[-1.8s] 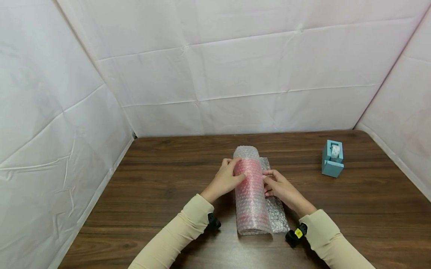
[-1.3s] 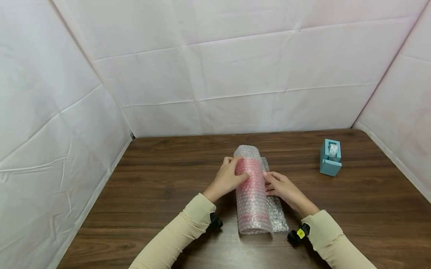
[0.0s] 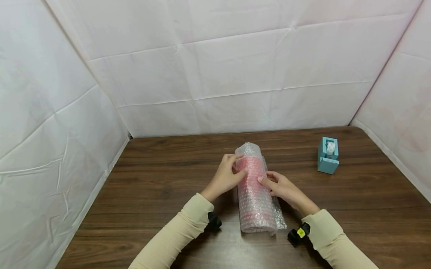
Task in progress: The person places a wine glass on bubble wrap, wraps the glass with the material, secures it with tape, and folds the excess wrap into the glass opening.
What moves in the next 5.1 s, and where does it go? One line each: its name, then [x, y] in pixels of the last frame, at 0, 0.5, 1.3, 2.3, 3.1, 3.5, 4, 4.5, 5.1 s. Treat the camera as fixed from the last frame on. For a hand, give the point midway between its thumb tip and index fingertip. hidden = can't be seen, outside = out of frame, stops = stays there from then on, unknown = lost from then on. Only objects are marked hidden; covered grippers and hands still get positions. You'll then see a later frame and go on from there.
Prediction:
red wine glass in bubble wrap: [255, 188] [256, 188] [256, 187] [255, 187] [247, 182] [244, 183] [242, 185] stops
left hand: [246, 162] [247, 165] [249, 165] [246, 165] [232, 161] [230, 160] [232, 163] [232, 166] [233, 167]
right hand: [262, 174] [264, 174] [267, 175] [262, 175] [259, 167] [252, 167] [244, 170] stops

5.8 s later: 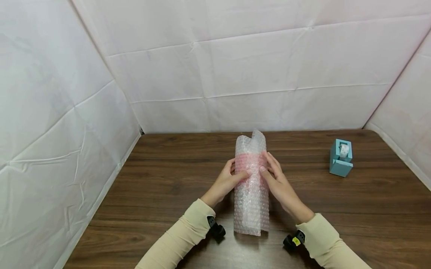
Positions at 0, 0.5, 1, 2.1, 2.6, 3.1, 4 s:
red wine glass in bubble wrap: [251, 185] [251, 177] [250, 169] [249, 167] [248, 169] stops
right hand: [262, 158] [264, 154] [266, 156] [261, 172] [260, 177] [262, 182] [260, 174]

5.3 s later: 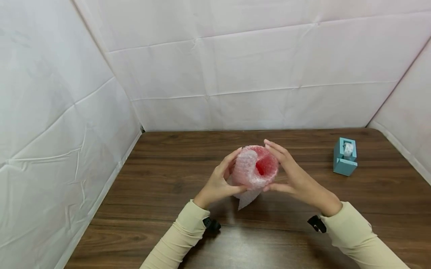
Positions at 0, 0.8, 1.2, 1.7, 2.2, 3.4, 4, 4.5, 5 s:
left hand: [246, 168] [248, 168] [249, 168] [248, 169] [257, 182] [254, 179] [254, 172] stops

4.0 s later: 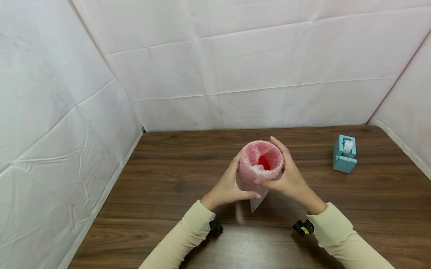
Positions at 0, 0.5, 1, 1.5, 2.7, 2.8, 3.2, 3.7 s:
red wine glass in bubble wrap: [259, 169] [259, 168] [258, 167] [255, 168] [255, 174] stops
right hand: [264, 159] [265, 158] [264, 159] [264, 160] [264, 161] [264, 161] [266, 161] [273, 157]

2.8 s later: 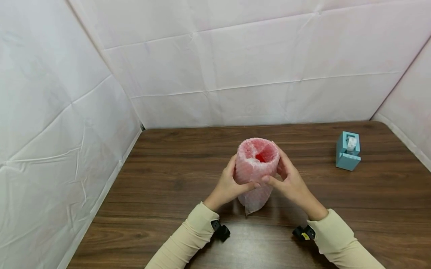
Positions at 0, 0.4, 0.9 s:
right hand: [266, 159] [268, 160] [275, 156]

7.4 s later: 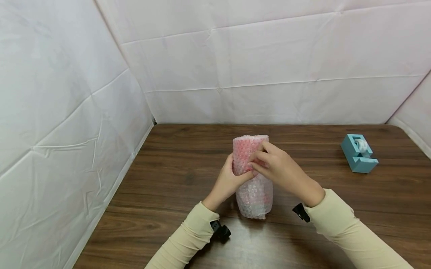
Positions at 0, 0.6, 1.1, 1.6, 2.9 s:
red wine glass in bubble wrap: [253, 176] [253, 174] [255, 174] [256, 171] [258, 144]
left hand: [249, 159] [249, 159] [250, 160] [251, 161] [252, 139]
right hand: [253, 164] [255, 152] [258, 147] [258, 152] [263, 136]

